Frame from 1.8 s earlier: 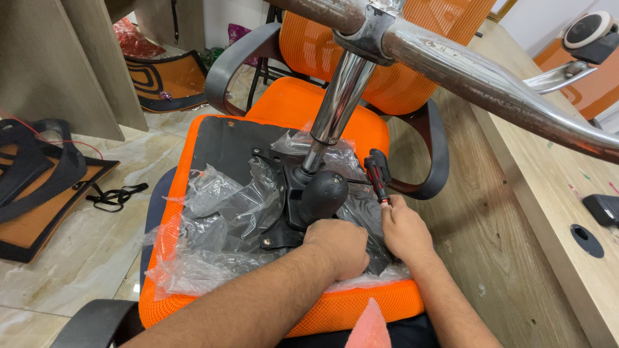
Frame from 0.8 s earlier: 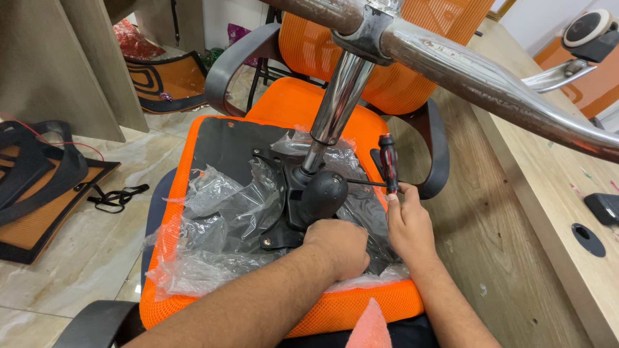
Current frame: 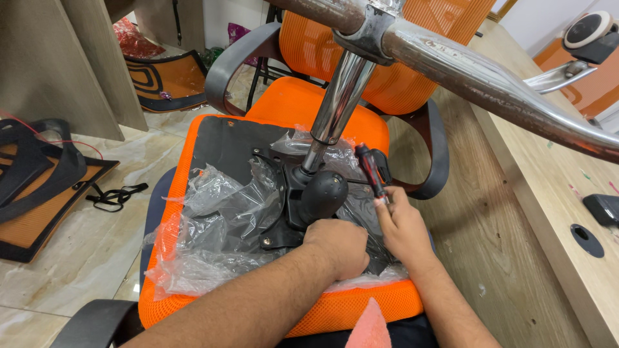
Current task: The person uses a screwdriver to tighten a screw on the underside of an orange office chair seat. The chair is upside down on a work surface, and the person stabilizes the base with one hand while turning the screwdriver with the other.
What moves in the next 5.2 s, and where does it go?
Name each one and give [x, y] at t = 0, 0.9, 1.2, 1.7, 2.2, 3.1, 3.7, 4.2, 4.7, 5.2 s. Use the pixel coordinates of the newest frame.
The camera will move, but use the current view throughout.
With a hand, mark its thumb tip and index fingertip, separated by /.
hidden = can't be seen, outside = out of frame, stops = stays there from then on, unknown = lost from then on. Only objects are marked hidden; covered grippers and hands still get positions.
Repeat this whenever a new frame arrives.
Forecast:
red and black screwdriver: [376, 185] [416, 179] [364, 197] [364, 197] [408, 179] [410, 175] [444, 176] [406, 181] [400, 186] [401, 188]
left hand: [359, 257]/[352, 248] [361, 257]/[353, 249] [359, 257]/[352, 249] [359, 257]/[350, 250] [353, 252]/[359, 240] [346, 248]/[352, 240] [349, 248]/[353, 236] [348, 244]/[349, 233] [345, 252]/[347, 243] [341, 253]/[343, 228]
right hand: [378, 203]/[384, 197] [404, 197]/[414, 184] [369, 216]/[377, 207] [367, 217]/[376, 209] [395, 195]/[398, 190] [406, 189]/[404, 185] [428, 191]/[426, 185] [382, 194]/[385, 181] [387, 196]/[384, 186] [393, 193]/[386, 187]

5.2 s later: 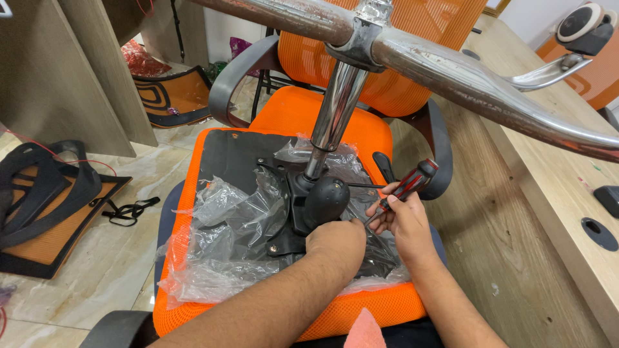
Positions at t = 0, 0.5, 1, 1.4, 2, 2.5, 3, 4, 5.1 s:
right hand: [394, 197]/[387, 190] [391, 197]/[386, 190] [383, 198]/[382, 191] [384, 206]/[385, 189] [381, 208]/[379, 192] [388, 199]/[382, 192] [380, 198]/[383, 201] [389, 207]/[380, 194] [374, 203]/[381, 205]

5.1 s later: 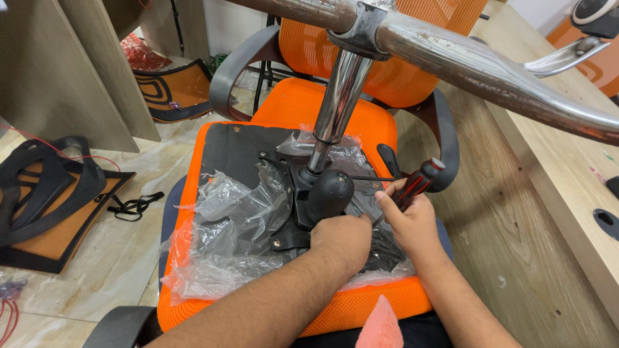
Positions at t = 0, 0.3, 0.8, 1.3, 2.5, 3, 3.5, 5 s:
right hand: [379, 197]/[386, 198] [390, 193]/[385, 191] [381, 194]/[386, 197] [383, 202]/[388, 193] [387, 197]/[382, 184] [394, 194]/[386, 184] [392, 194]/[389, 187] [394, 198]/[390, 189]

